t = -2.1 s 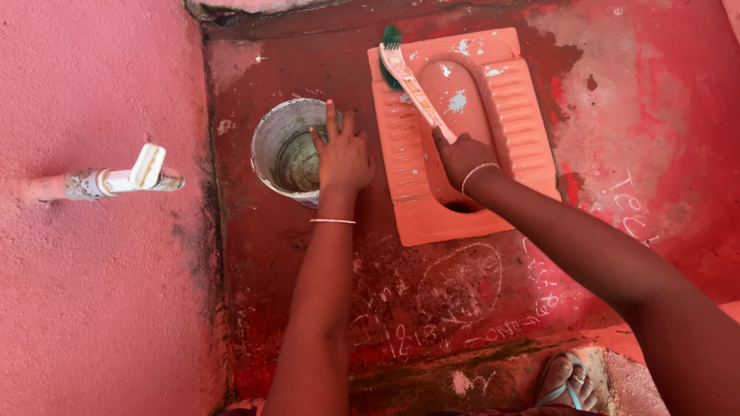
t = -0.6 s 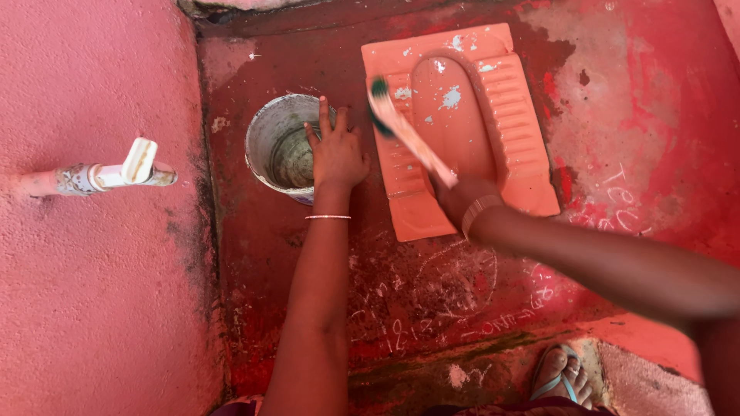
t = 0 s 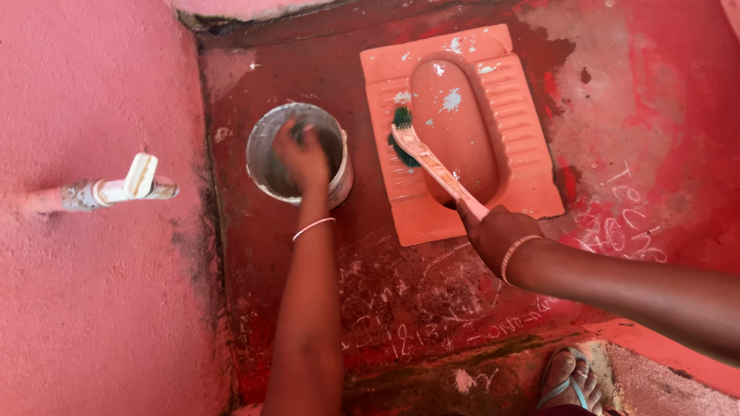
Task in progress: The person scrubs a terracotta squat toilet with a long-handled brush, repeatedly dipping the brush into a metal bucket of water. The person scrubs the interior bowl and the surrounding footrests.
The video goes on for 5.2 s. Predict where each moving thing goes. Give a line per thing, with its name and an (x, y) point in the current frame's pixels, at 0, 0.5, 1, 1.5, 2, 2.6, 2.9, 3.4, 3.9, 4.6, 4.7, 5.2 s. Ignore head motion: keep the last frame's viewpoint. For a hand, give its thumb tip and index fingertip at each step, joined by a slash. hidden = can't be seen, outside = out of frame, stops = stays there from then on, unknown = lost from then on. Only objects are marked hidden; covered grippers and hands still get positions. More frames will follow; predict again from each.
pink long-handled toilet brush with green bristles: (436, 169) (418, 137) (447, 187) (415, 85) (430, 132) (528, 79) (414, 100) (513, 89) (450, 109) (481, 69) (483, 81) (465, 90)
left hand: (308, 123)/(292, 116) (352, 88)/(363, 81) (340, 121)/(317, 110) (359, 147)/(341, 106) (369, 168)/(364, 115) (344, 157)/(348, 98) (348, 153)/(350, 98) (343, 151)/(350, 99) (348, 153)/(350, 101) stops
right hand: (497, 243)/(464, 196) (458, 208)/(445, 163) (518, 261)/(479, 216) (449, 145)/(436, 121) (473, 201)/(456, 172) (523, 126)/(531, 131) (449, 170)/(434, 140) (526, 163)/(526, 119) (471, 114)/(467, 117) (520, 60)/(504, 67) (516, 74)/(509, 75) (468, 113)/(473, 107)

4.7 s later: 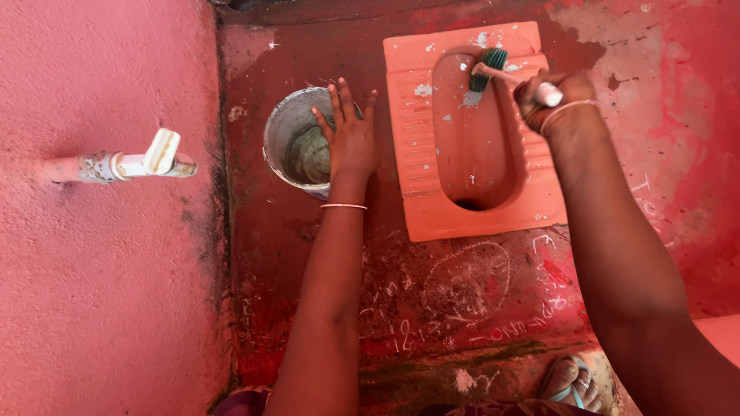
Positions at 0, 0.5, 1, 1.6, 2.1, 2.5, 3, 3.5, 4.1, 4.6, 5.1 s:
pink long-handled toilet brush with green bristles: (509, 79) (490, 87) (510, 97) (467, 136) (465, 115) (466, 168) (467, 202) (475, 195) (529, 109) (559, 171) (585, 137)
right hand: (544, 74)/(537, 75) (491, 111)/(496, 105) (529, 92)/(512, 101) (524, 208)/(504, 174) (481, 170)/(489, 129) (519, 261)/(501, 210) (496, 245)/(491, 226) (524, 240)/(500, 214) (547, 170)/(558, 138) (658, 190)/(644, 168) (703, 155)/(649, 147)

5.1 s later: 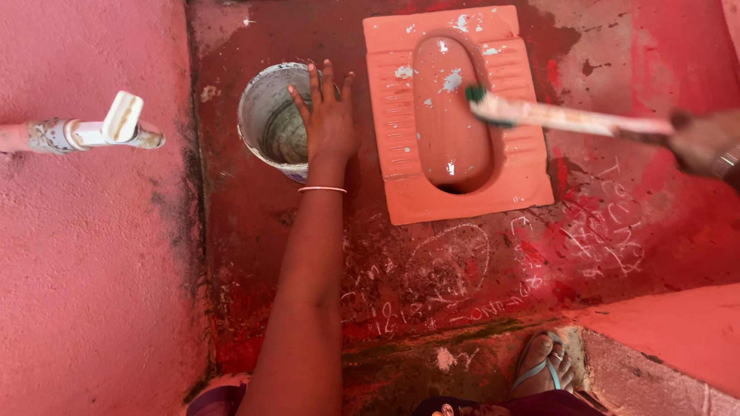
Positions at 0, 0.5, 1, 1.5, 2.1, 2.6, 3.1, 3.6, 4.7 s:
pink long-handled toilet brush with green bristles: (561, 119) (547, 78) (599, 132) (579, 147) (566, 101) (535, 106) (489, 157) (493, 179) (476, 115)
right hand: (670, 135)/(621, 128) (653, 111)/(599, 94) (688, 183)/(642, 164) (669, 204)/(625, 173) (634, 162)/(638, 157) (615, 148)/(588, 131) (531, 216)/(523, 186) (503, 237)/(516, 227) (495, 143)/(510, 171)

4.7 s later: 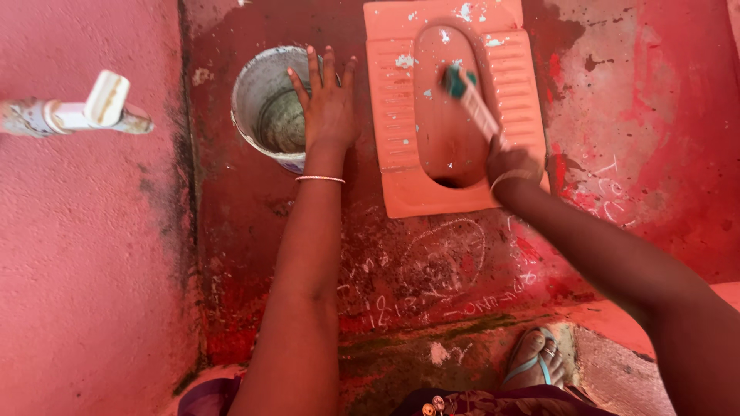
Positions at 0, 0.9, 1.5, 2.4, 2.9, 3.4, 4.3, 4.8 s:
pink long-handled toilet brush with green bristles: (476, 109) (453, 159) (457, 104) (449, 92) (454, 132) (450, 115) (445, 105) (464, 185)
left hand: (339, 113)/(350, 56) (360, 134)/(357, 68) (360, 123)/(355, 66) (338, 115)/(352, 56) (339, 116)/(348, 56) (339, 110)/(349, 56) (344, 112)/(350, 62) (357, 136)/(351, 67)
right hand: (495, 138)/(508, 166) (483, 211)/(479, 187) (517, 152)/(497, 122) (494, 153)/(481, 121) (484, 190)/(477, 163) (493, 181)/(484, 143) (475, 172)/(471, 132) (509, 239)/(489, 211)

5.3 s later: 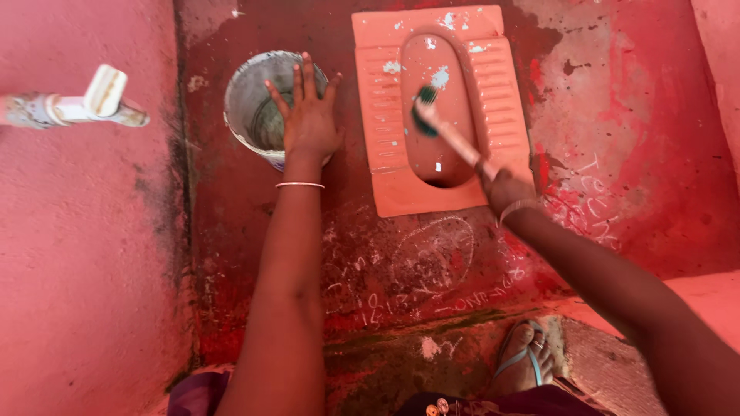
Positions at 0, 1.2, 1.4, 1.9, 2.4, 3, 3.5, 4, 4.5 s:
pink long-handled toilet brush with green bristles: (454, 139) (475, 80) (506, 121) (446, 203) (428, 174) (433, 164) (459, 213) (428, 120) (432, 144)
left hand: (340, 131)/(336, 76) (336, 133)/(335, 79) (333, 135)/(335, 77) (339, 136)/(336, 78) (337, 134)/(336, 77) (328, 129)/(334, 77) (323, 126)/(337, 78) (319, 118)/(335, 76) (320, 124)/(334, 78)
right hand: (490, 187)/(484, 161) (511, 151)/(517, 129) (488, 200)/(485, 173) (511, 241)/(503, 217) (493, 213)/(499, 202) (499, 198)/(506, 190) (528, 238)/(527, 220) (475, 169)/(486, 161) (494, 222)/(483, 181)

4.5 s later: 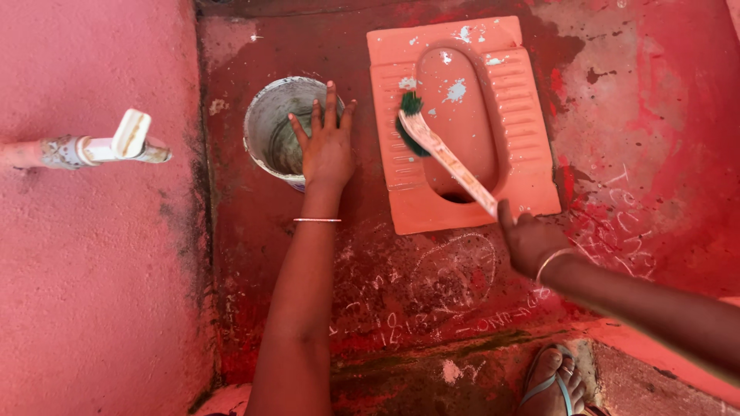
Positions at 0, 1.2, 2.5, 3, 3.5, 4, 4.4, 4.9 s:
pink long-handled toilet brush with green bristles: (450, 163) (442, 120) (429, 108) (443, 158) (437, 84) (459, 187) (425, 127) (525, 72)
right hand: (516, 242)/(503, 200) (497, 194)/(490, 161) (460, 186)/(468, 150) (497, 236)/(489, 199) (475, 161)/(474, 121) (533, 260)/(516, 225) (485, 191)/(474, 157) (546, 145)/(563, 116)

